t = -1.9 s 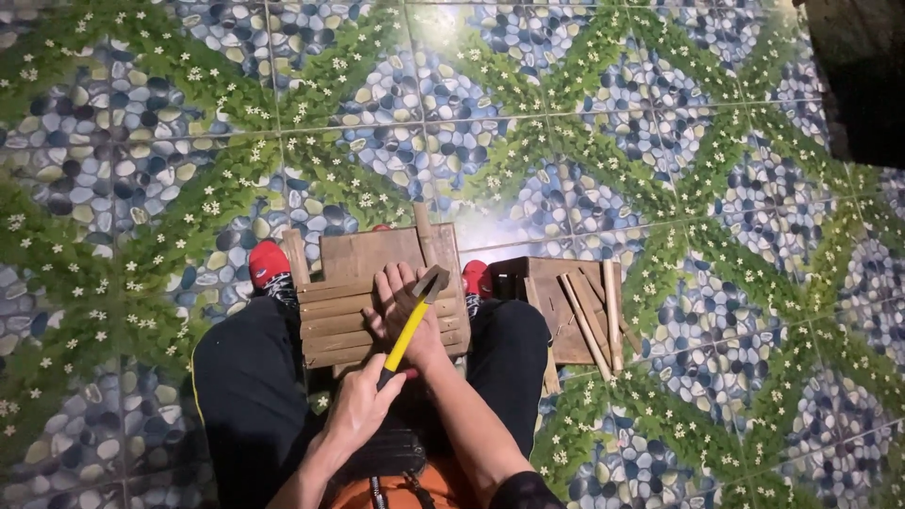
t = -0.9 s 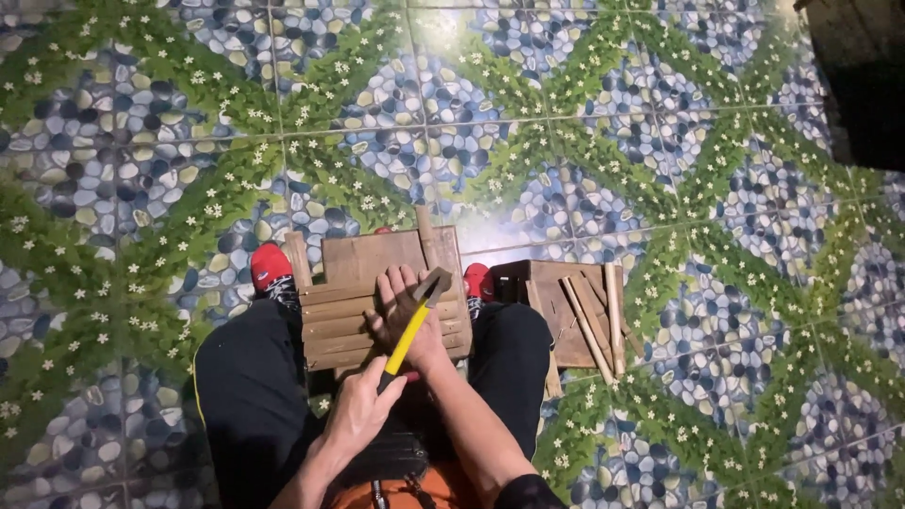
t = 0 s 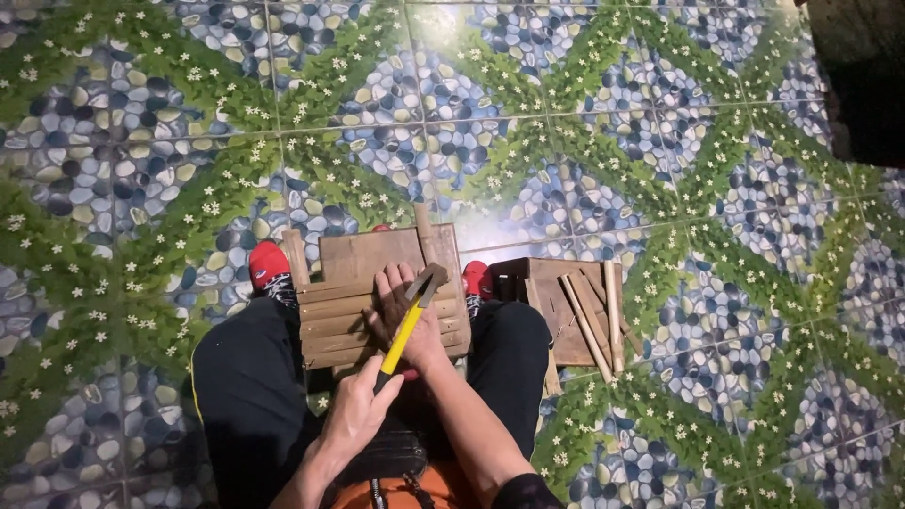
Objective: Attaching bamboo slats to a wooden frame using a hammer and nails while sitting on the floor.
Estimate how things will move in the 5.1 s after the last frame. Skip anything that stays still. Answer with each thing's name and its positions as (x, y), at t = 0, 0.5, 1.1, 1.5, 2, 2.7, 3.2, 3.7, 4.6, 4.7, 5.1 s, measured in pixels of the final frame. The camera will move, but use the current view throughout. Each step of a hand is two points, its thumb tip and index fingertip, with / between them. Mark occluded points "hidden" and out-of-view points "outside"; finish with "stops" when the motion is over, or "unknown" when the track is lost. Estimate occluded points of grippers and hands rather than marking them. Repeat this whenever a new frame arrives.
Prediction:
left hand: (401, 380)/(389, 362) (407, 379)/(396, 372) (402, 375)/(390, 373) (405, 389)/(410, 374) (400, 373)/(383, 376) (402, 371)/(392, 361) (403, 386)/(391, 380) (400, 373)/(387, 365) (400, 379)/(386, 376) (400, 382)/(383, 383) (404, 376)/(394, 362)

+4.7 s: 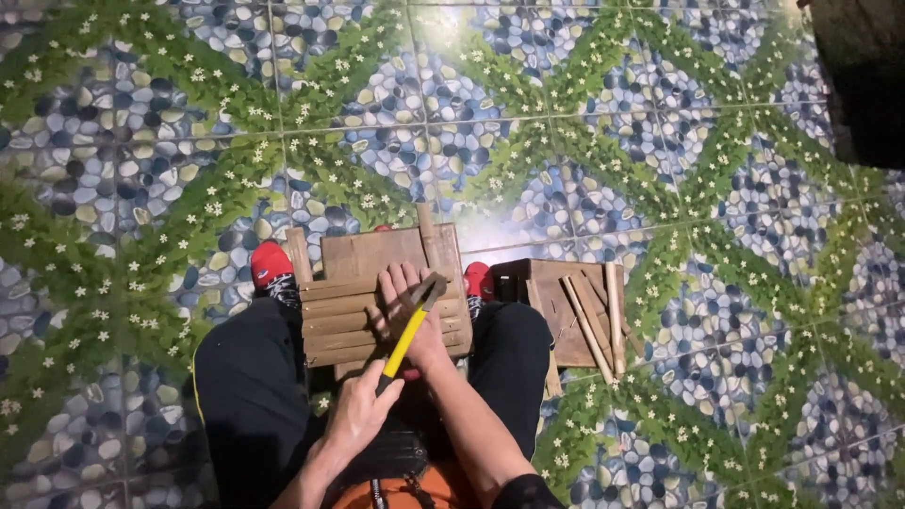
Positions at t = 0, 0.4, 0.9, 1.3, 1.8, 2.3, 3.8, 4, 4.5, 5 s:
left hand: (400, 383)/(383, 384) (405, 377)/(394, 363) (401, 371)/(389, 364) (404, 371)/(392, 367) (398, 381)/(387, 378) (406, 371)/(395, 366) (406, 374)/(393, 358) (406, 369)/(396, 365) (405, 374)/(392, 371) (397, 375)/(389, 372)

